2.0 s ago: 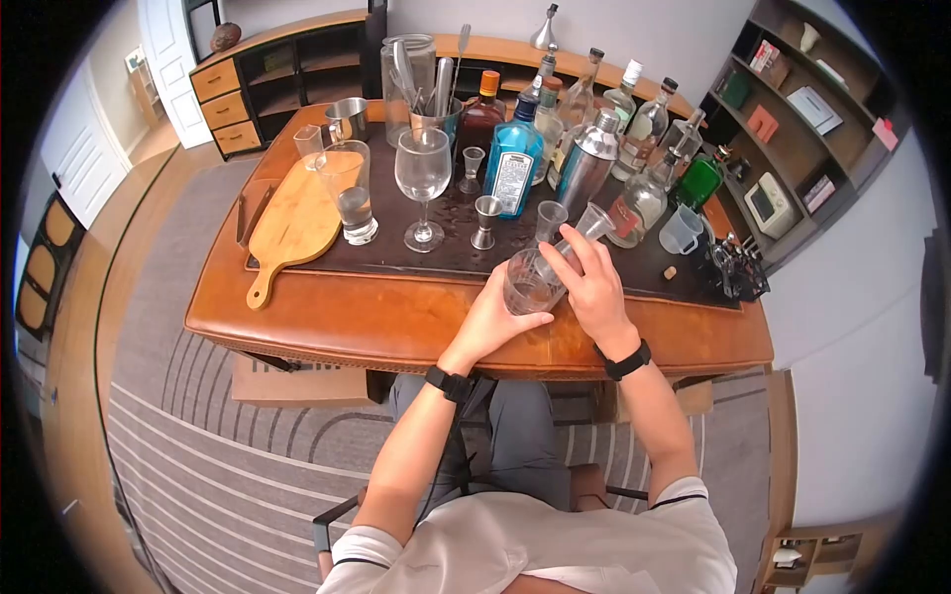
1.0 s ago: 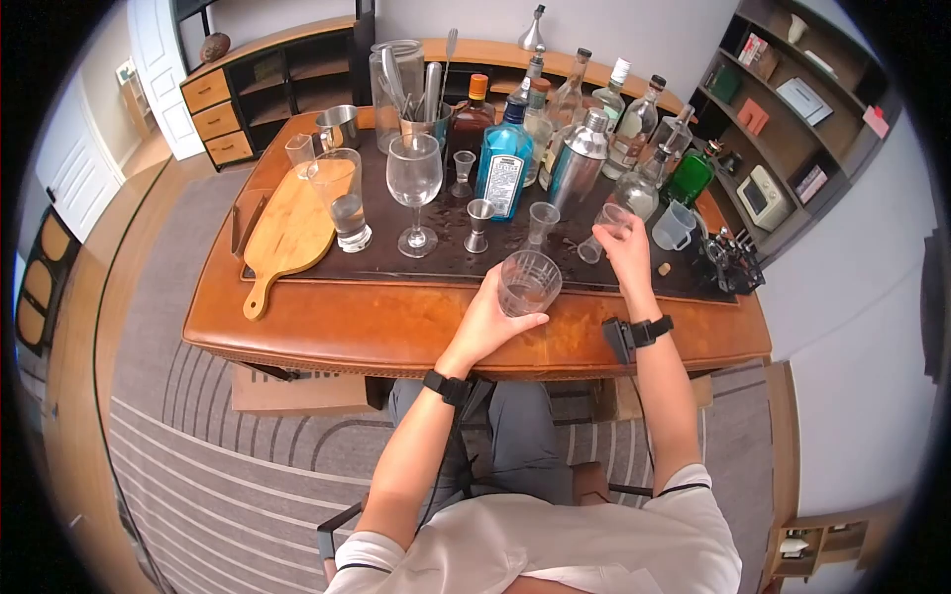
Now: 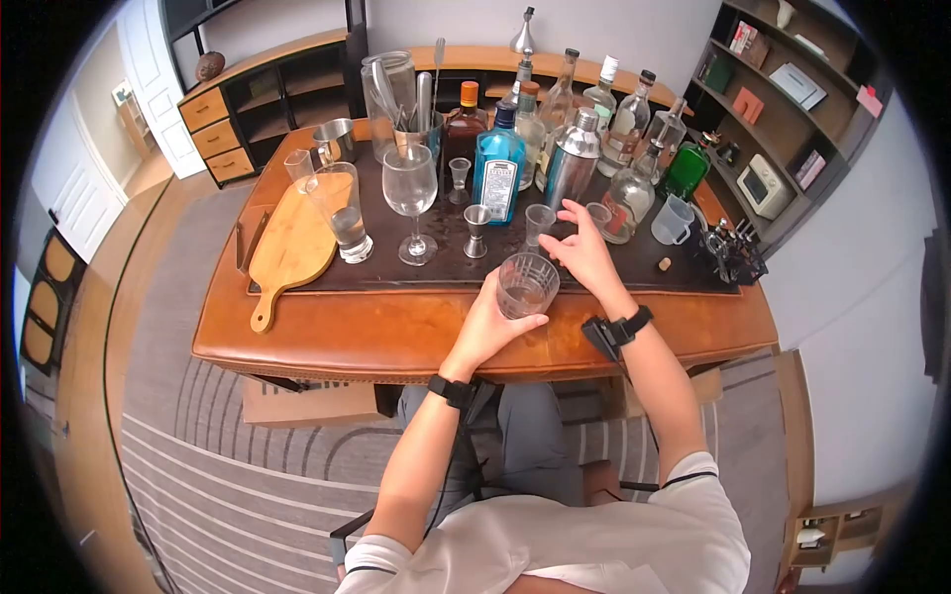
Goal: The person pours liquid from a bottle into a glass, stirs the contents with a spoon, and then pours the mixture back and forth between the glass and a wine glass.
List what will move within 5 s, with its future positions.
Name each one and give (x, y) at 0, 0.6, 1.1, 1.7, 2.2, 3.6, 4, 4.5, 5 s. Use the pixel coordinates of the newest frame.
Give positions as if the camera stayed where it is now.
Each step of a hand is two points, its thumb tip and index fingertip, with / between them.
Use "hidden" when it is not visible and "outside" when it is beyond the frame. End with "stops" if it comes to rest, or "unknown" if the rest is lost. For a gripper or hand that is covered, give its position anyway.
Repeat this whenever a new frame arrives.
clear plastic jigger: (536, 229) (542, 239) (542, 236) (553, 221) (562, 215) (539, 230) stops
steel jigger: (475, 232) (475, 232) (475, 232) (475, 232) (475, 232) (475, 232) (474, 231) (497, 215) (593, 249)
right hand: (545, 236)/(566, 201) (538, 251)/(531, 222) (554, 246)/(530, 225) (552, 263)/(520, 245) (553, 255)/(538, 228) (516, 203)/(521, 174) (479, 240)/(462, 210) (499, 218)/(496, 187) (586, 253)/(593, 225)

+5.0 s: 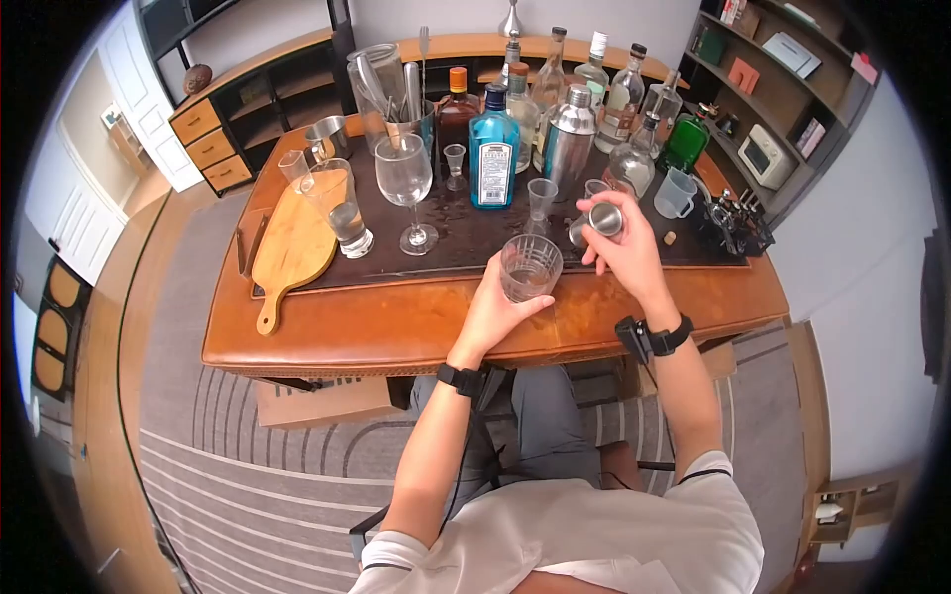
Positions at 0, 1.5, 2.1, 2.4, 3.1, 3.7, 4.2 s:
steel jigger: (594, 226) hidden (567, 227) (570, 225) (568, 226) (560, 185) (477, 209)

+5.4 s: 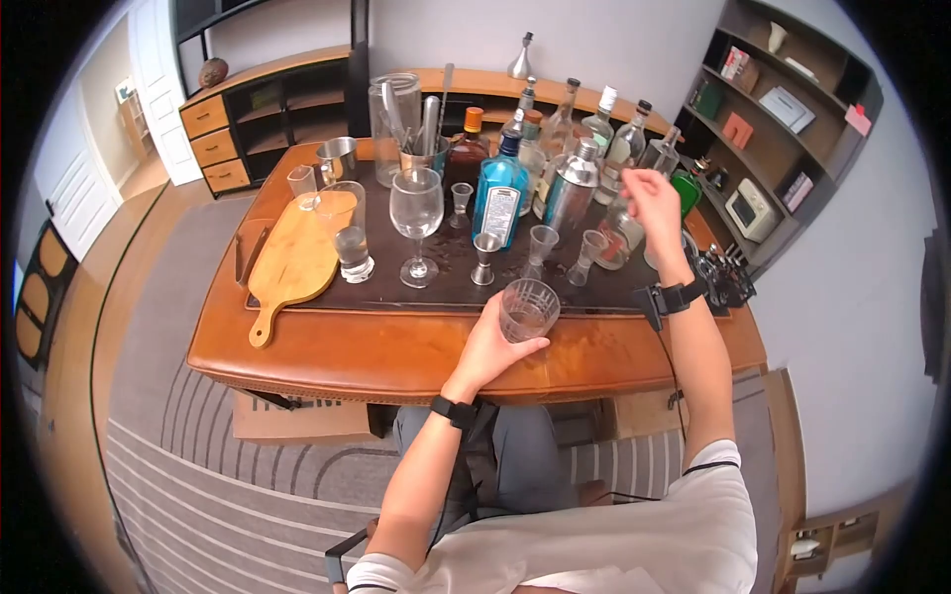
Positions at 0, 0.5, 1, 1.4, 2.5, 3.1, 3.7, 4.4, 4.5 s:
clear round bottle with red label and pourer: (620, 233) (620, 233) (620, 233) (639, 242) (628, 317) (621, 310) (644, 254) (628, 238) (627, 235)
right hand: (624, 174)/(625, 178) (660, 179)/(655, 177) (628, 183)/(627, 187) (651, 198)/(654, 209) (586, 311)/(593, 303) (580, 306)/(586, 302) (646, 181)/(646, 193) (639, 173)/(635, 188) (640, 173)/(636, 184)

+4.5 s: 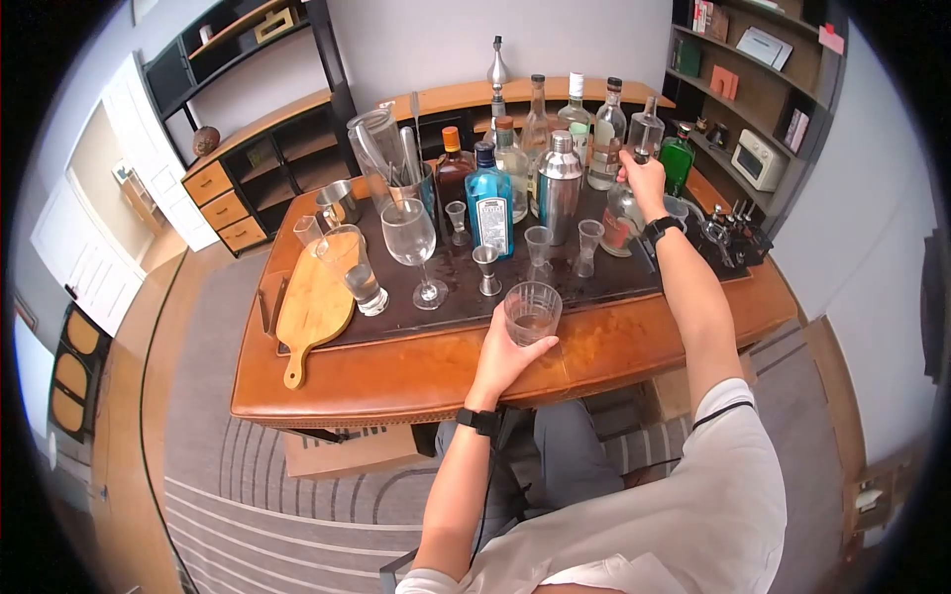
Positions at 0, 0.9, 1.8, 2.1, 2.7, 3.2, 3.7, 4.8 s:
blue gin bottle: (490, 208) (490, 208) (490, 208) (494, 209) (492, 213) (493, 210) (463, 129) (608, 254)
dark blue bottle cap: (484, 153) (484, 153) (484, 153) (481, 154) (477, 157) (478, 154) (395, 63) (561, 224)
left hand: (554, 342)/(516, 296) (555, 346)/(501, 291) (514, 199)/(461, 146) (513, 205)/(489, 158) (505, 208)/(484, 167) (514, 201)/(480, 167) (483, 123)/(432, 72) (601, 269)/(522, 180)
right hand: (622, 151)/(621, 163) (664, 243)/(676, 235) (633, 309)/(638, 308) (631, 308)/(637, 308) (632, 310)/(636, 309) (631, 308)/(634, 307) (629, 308)/(632, 308) (603, 298)/(629, 223)

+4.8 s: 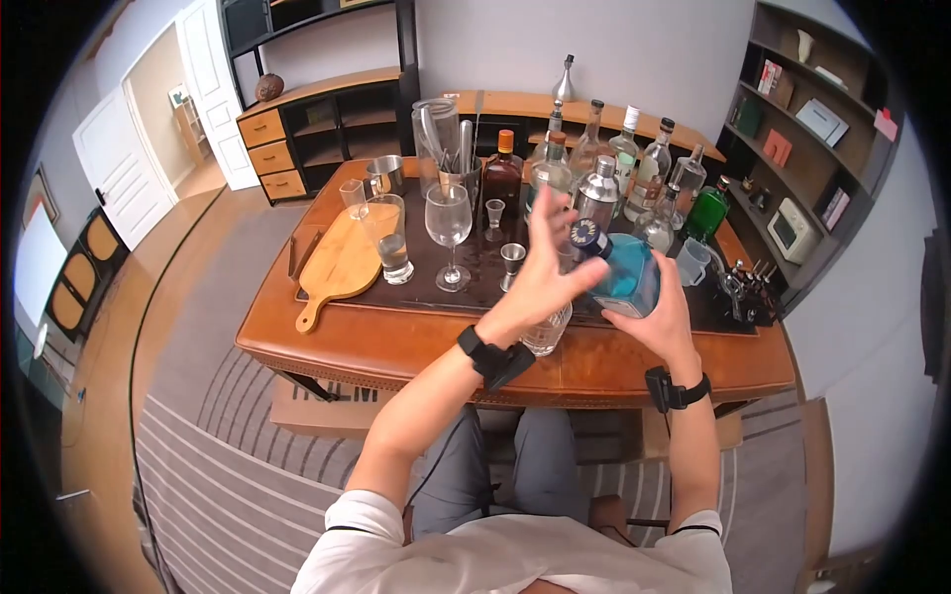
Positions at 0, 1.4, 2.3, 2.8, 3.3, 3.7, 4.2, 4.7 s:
blue gin bottle: (624, 275) (608, 294) (613, 302) (616, 312) (637, 299) (622, 303) stops
dark blue bottle cap: (587, 236) (563, 255) (491, 248) (492, 259) (554, 239) (632, 229) (662, 255) (658, 249)
left hand: (613, 280)/(561, 188) (575, 258)/(553, 248) (503, 245)/(494, 245) (501, 259)/(494, 257) (563, 247)/(549, 225) (641, 242)/(635, 218) (668, 269)/(677, 244) (677, 266)/(657, 241)
right hand: (611, 312)/(648, 249) (604, 325)/(637, 272) (619, 329)/(642, 277) (627, 337)/(644, 285) (616, 314)/(656, 278) (603, 320)/(642, 286) (603, 325)/(645, 289) (602, 328)/(642, 289)

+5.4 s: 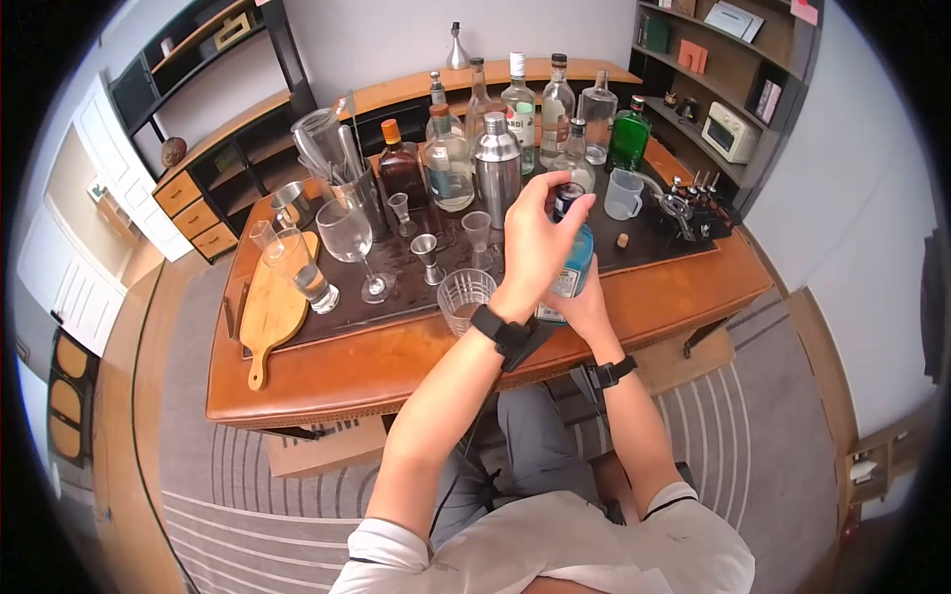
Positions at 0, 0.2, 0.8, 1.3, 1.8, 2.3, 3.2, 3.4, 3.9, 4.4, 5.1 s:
left hand: (588, 204)/(565, 177) (596, 215)/(576, 183) (581, 216)/(565, 180) (568, 211)/(559, 177) (580, 212)/(573, 181) (589, 217)/(575, 191) (595, 212)/(579, 183) (591, 214)/(577, 187) (588, 214)/(579, 177) (595, 210)/(564, 173) (598, 204)/(573, 192)

